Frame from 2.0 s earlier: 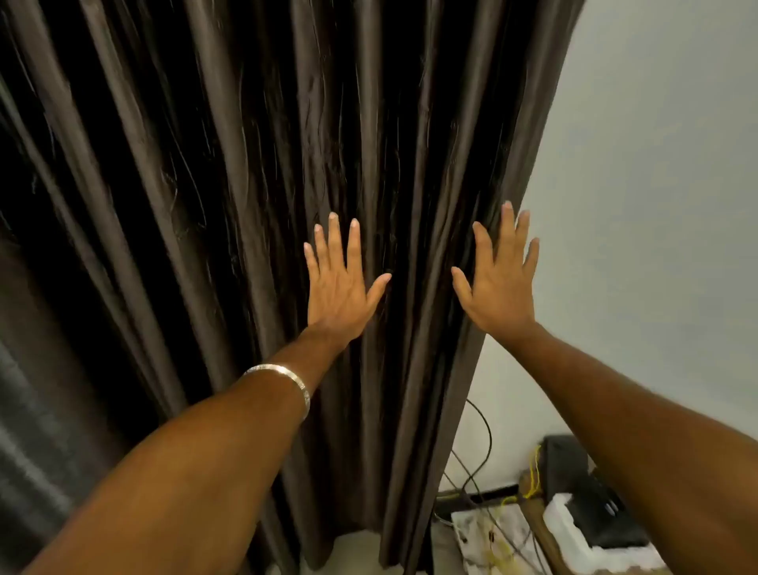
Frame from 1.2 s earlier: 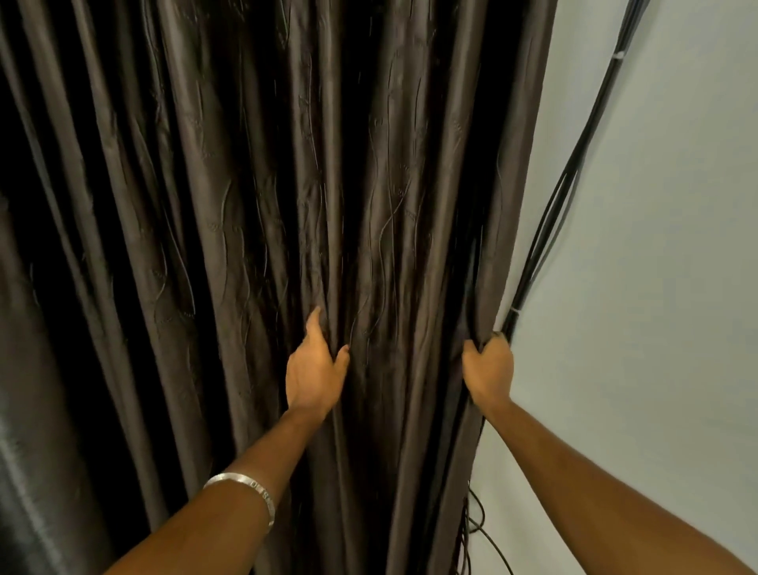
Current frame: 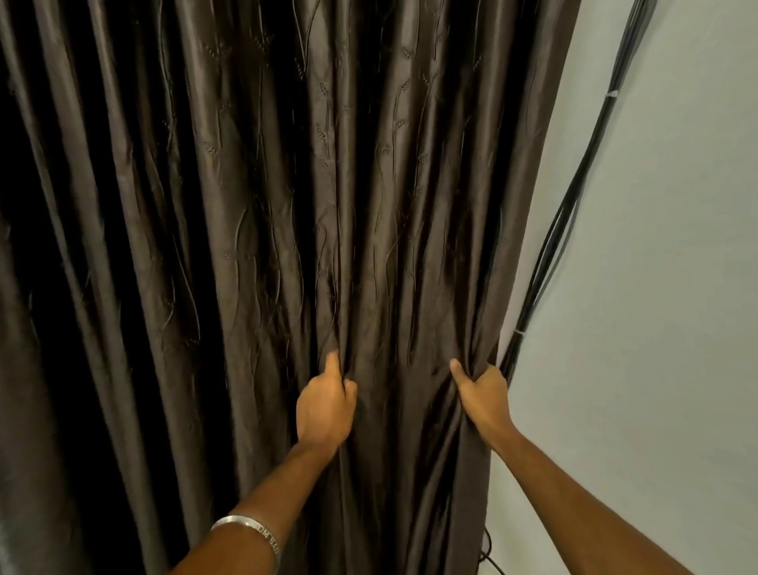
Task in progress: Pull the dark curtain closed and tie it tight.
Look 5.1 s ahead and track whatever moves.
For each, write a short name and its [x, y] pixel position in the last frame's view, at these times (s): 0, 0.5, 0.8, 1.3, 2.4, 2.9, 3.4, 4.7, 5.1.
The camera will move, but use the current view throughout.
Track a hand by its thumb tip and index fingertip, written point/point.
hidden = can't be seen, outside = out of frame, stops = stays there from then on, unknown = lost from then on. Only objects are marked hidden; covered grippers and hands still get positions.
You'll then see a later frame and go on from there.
dark brown curtain: [391, 302] [371, 294] [388, 283] [382, 273] [384, 253] [382, 251] [392, 243] stops
left hand: [346, 375]/[335, 353] [385, 390]/[393, 372] [366, 368]/[360, 350] [352, 346]/[290, 322] [418, 348]/[371, 306] [387, 337]/[364, 309] [373, 330]/[347, 303] [385, 297]/[377, 286] [412, 292]/[380, 276]
right hand: [450, 361]/[459, 358] [373, 364]/[395, 341] [418, 345]/[429, 344] [401, 350]/[415, 340] unknown

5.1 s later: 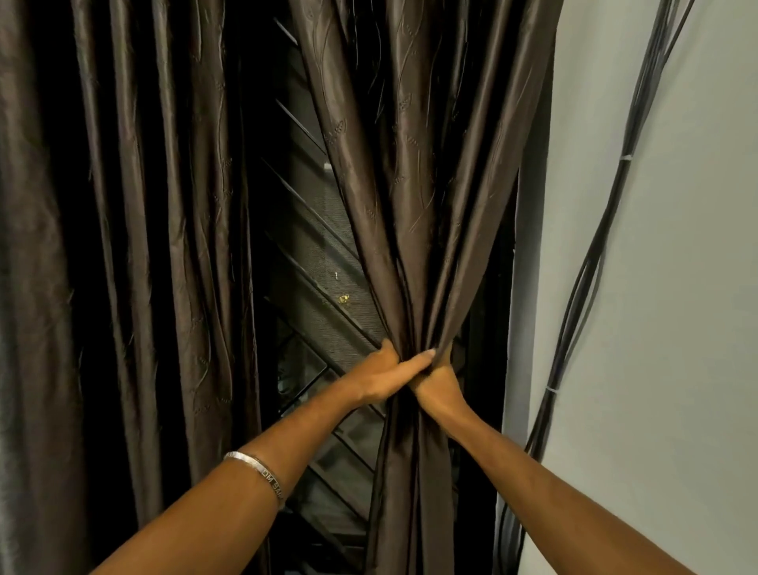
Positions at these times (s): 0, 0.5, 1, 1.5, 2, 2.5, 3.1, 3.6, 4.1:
dark brown curtain: [420, 296] [406, 290] stops
left hand: [438, 350]/[405, 331] [419, 346]/[404, 348] [413, 340]/[382, 350] [415, 337]/[402, 365] [407, 346]/[411, 364] [395, 372]/[404, 374] [401, 363]/[409, 365] [411, 342]/[410, 364] [404, 357]/[404, 364]
right hand: [396, 361]/[418, 332] [424, 351]/[417, 342] [451, 342]/[441, 360] [404, 367]/[401, 360] [416, 341]/[387, 378] [406, 359]/[407, 376] [424, 347]/[413, 368] [415, 358]/[412, 367] [407, 374]/[406, 376]

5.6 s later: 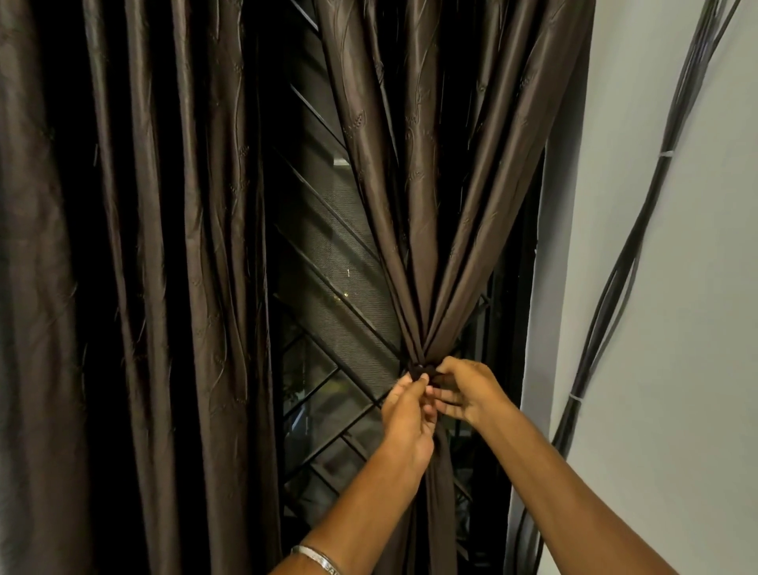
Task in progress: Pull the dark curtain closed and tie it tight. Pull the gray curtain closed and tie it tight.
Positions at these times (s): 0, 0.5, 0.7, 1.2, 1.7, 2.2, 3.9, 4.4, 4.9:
left hand: [428, 381]/[427, 371] [423, 367]/[424, 373] [425, 372]/[417, 373] [422, 379]/[414, 374] [418, 373]/[416, 369] [413, 378]/[413, 383] unknown
right hand: [437, 372]/[433, 370] [434, 367]/[431, 365] [426, 350]/[428, 341] [437, 332]/[438, 338] [418, 360]/[427, 348] [427, 356]/[429, 353] [402, 419]/[401, 411] [390, 433]/[430, 445] [337, 460]/[362, 463]

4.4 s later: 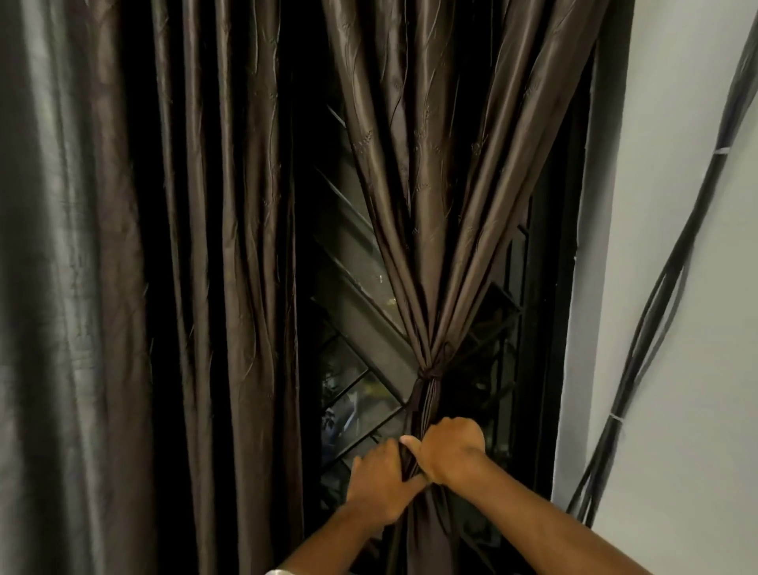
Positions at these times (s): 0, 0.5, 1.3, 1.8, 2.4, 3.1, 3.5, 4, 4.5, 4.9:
dark brown curtain: [201, 302] [201, 302] [148, 303] [152, 305] [166, 293] [150, 268] [160, 267] [154, 269] [158, 277] [157, 283]
left hand: [434, 471]/[401, 455] [355, 463]/[344, 448] [188, 424]/[170, 434] [149, 373]/[135, 380] [121, 376]/[105, 382] [117, 362]/[105, 375] [105, 360]/[115, 359] [108, 359]/[102, 365] [115, 369]/[112, 374] [132, 369]/[115, 375]
right hand: [405, 438]/[446, 454] [350, 459]/[375, 464] [193, 413]/[269, 376] [240, 400]/[269, 389] [283, 405]/[293, 396] [264, 384]/[298, 378] [289, 388]/[312, 380] [282, 387]/[302, 379] [276, 391]/[291, 383] [249, 390]/[290, 373]

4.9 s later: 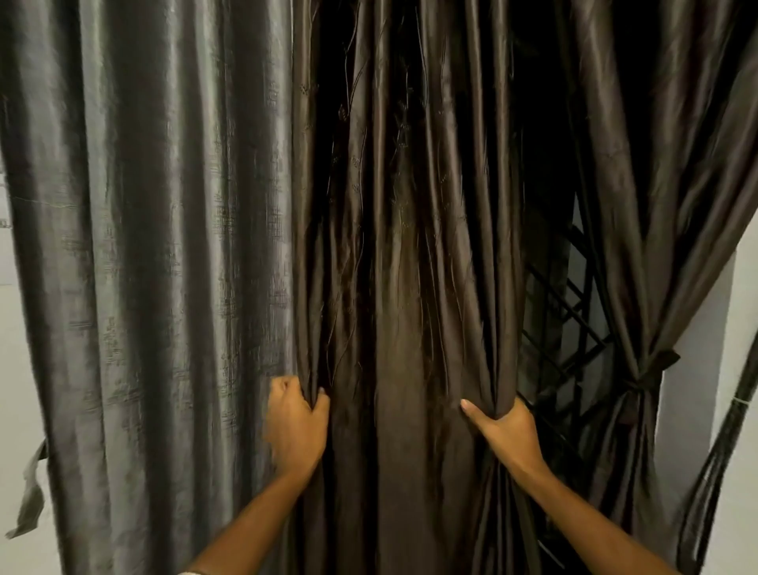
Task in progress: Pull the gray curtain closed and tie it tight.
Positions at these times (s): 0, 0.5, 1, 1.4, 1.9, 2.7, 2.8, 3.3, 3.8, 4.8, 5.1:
dark brown curtain: [406, 296] [423, 294] [427, 284] [417, 274] [401, 272] [410, 270] [410, 277] [413, 280] [424, 263] [418, 212] [415, 217]
left hand: [320, 388]/[309, 397] [393, 394]/[383, 374] [434, 407]/[438, 379] [430, 368]/[401, 340] [425, 367]/[414, 353] [393, 318]/[397, 335] [379, 300]/[389, 320] [418, 252]/[407, 249] [453, 244]/[420, 242] [430, 253]/[425, 255] [419, 255]/[420, 258]
right hand: [461, 402]/[484, 382] [442, 401]/[460, 380] [407, 444]/[428, 393] [410, 441]/[407, 411] [440, 368]/[432, 372] [397, 318]/[404, 300] [396, 321]/[402, 298] [393, 327]/[403, 299] [403, 327]/[427, 307] [454, 239]/[434, 259] [448, 240]/[427, 254]

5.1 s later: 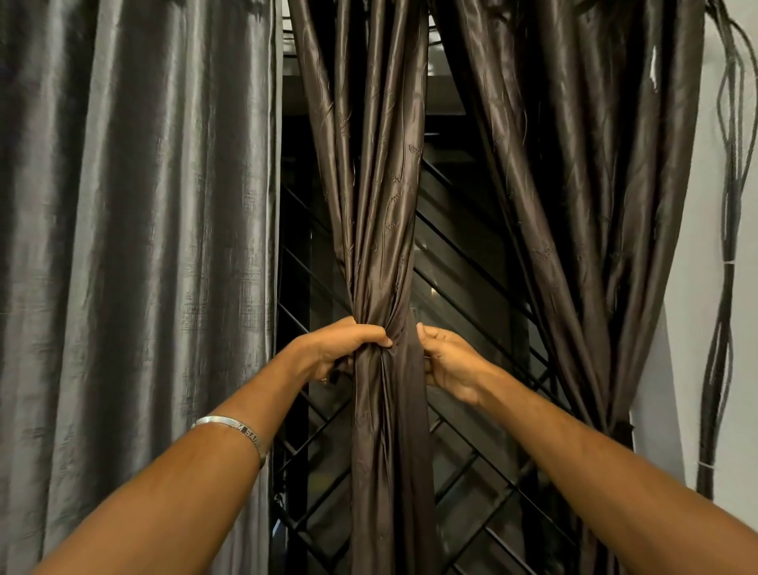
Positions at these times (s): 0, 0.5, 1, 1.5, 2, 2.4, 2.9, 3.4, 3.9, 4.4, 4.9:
left hand: [386, 344]/[387, 347] [389, 348]/[385, 334] [391, 339]/[361, 339] [384, 330]/[366, 340] [377, 332]/[387, 336] [375, 340]/[388, 347] [379, 338]/[387, 340] [378, 331]/[384, 345] [370, 343]/[379, 344] [373, 332]/[381, 337] [376, 332]/[383, 342]
right hand: [413, 328]/[395, 340] [405, 334]/[403, 352] [385, 305]/[369, 319] [380, 311]/[365, 314] [365, 316]/[369, 348] [386, 318]/[395, 340] [383, 330]/[390, 339] [407, 336]/[394, 354] [388, 344]/[376, 350] [377, 364]/[378, 363] [375, 330]/[374, 344]

